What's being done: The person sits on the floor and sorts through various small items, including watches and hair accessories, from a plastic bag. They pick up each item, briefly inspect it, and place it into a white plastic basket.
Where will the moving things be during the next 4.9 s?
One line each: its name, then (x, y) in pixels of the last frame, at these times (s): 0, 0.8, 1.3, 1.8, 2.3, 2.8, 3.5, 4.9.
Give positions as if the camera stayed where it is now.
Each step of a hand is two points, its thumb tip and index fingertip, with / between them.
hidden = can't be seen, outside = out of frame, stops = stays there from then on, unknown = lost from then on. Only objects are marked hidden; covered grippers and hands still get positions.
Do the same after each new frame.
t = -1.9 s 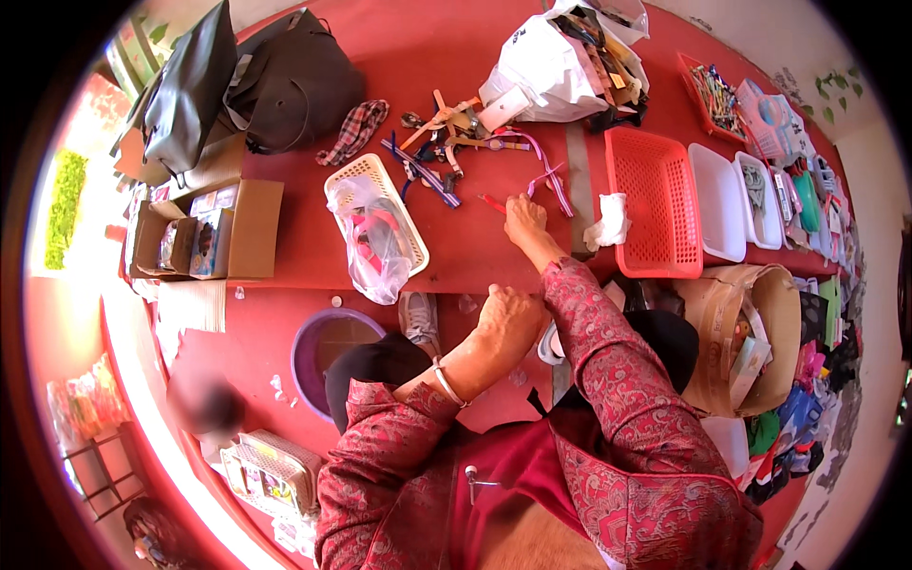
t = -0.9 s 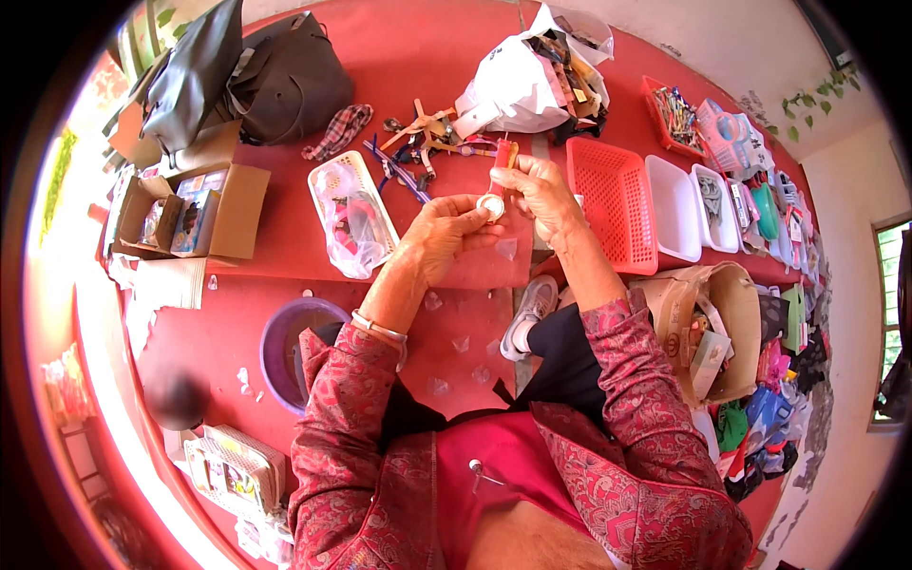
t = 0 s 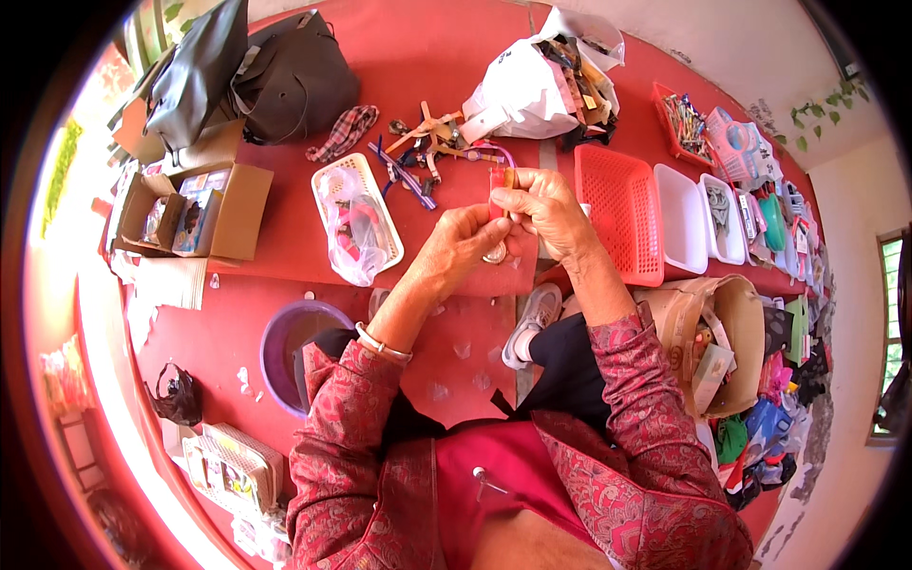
red-strap watch with gold case: (496, 239) (515, 257) (513, 263) (498, 227) (444, 191) (454, 197) (353, 242) hidden
left hand: (508, 222)/(515, 233) (507, 255)/(541, 230) (508, 270)/(536, 235) (497, 228)/(514, 216) (457, 196)/(458, 184) (474, 206)/(470, 206) (505, 359)/(513, 340) (479, 359)/(477, 359)
right hand: (496, 195)/(497, 202) (528, 189)/(513, 195) (523, 192)/(512, 198) (524, 178)/(519, 176) (499, 206)/(494, 197) (487, 217)/(492, 226) (357, 235)/(369, 246) (491, 220)/(496, 218)

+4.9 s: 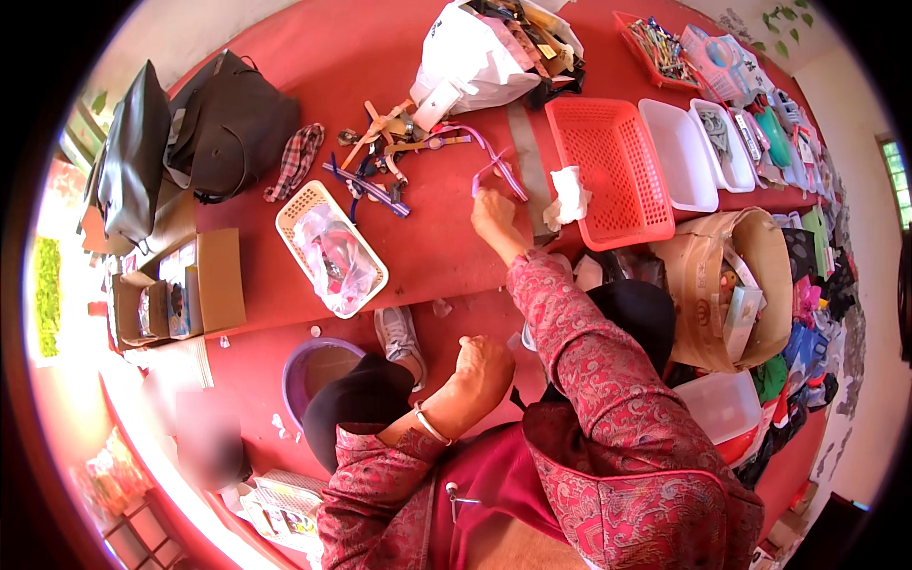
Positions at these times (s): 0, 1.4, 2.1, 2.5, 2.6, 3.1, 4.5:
pink plastic watch: (489, 170) (478, 271) (492, 262) (482, 264) (483, 270) (457, 291) (451, 258)
left hand: (493, 366)/(491, 367) (483, 247)/(497, 220) (497, 277)/(508, 239) (490, 275)/(501, 243) (493, 283)/(506, 252) (462, 298)/(501, 275) (473, 262)/(499, 257)
right hand: (474, 206)/(479, 201) (470, 200)/(460, 209) (490, 163)/(495, 176) (499, 157)/(491, 166) (505, 163)/(498, 171) (483, 225)/(472, 221) (465, 216)/(463, 225)

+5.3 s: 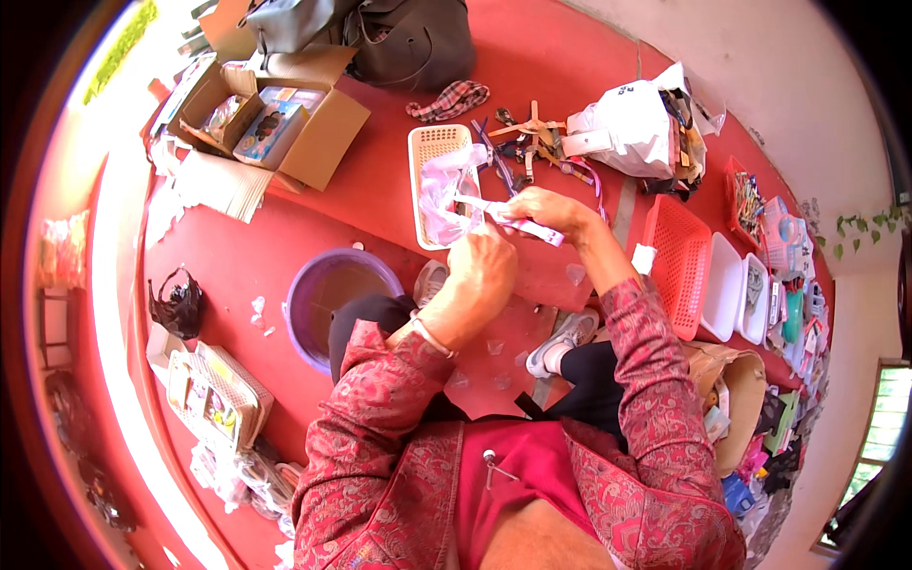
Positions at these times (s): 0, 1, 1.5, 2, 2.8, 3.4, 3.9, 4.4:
pink plastic watch: (504, 215) (474, 217) (449, 193) hidden hidden hidden hidden hidden
blue striped-strap watch with dark dial: (497, 161) (497, 161) (497, 161) (497, 161) (499, 160) (577, 210) (608, 249) (624, 242)
left hand: (497, 272)/(493, 265) (462, 262)/(459, 257) (458, 265)/(459, 261) (457, 277)/(459, 265) (517, 295)/(523, 289) (534, 298)/(535, 294) (592, 259)/(590, 235) (608, 257)/(607, 245)
right hand: (505, 211)/(506, 229) (475, 214)/(492, 225) (451, 188)/(453, 197) (450, 192)/(452, 194) (503, 196)/(508, 195) (589, 218)/(583, 222) (642, 241)/(630, 247) (657, 195)/(637, 204)

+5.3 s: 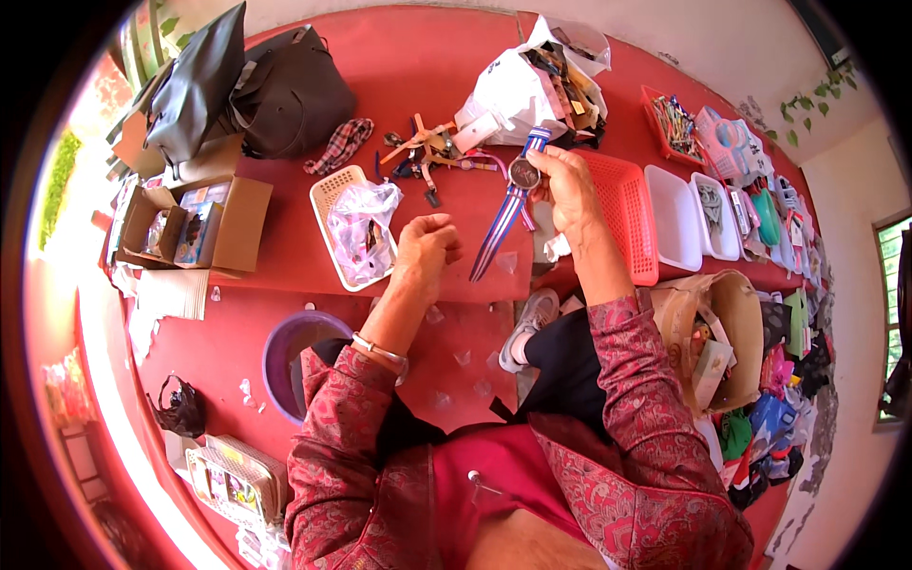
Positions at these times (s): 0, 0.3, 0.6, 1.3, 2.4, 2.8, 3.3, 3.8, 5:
blue striped-strap watch with dark dial: (523, 174) (513, 186) (486, 239) (491, 249) (446, 220) (456, 212) (465, 215) (470, 222) (488, 242)
crumpled white tissue: (556, 245) (556, 245) (556, 245) (556, 245) (564, 239) (568, 238) (519, 260) stops
left hand: (457, 228)/(458, 219) (472, 217)/(505, 242) (467, 219)/(479, 210) (489, 241)/(494, 216) (419, 197)/(433, 191) (422, 192)/(434, 181) (434, 186)/(449, 173) (436, 185)/(455, 174) (458, 196)/(482, 194)
right hand: (530, 150)/(526, 161) (517, 161)/(511, 171) (479, 205)/(483, 225) (480, 203)/(488, 204) (577, 227)/(581, 222) (570, 227)/(581, 219) (460, 213)/(477, 218) (493, 173)/(480, 202) (475, 182)/(466, 179)

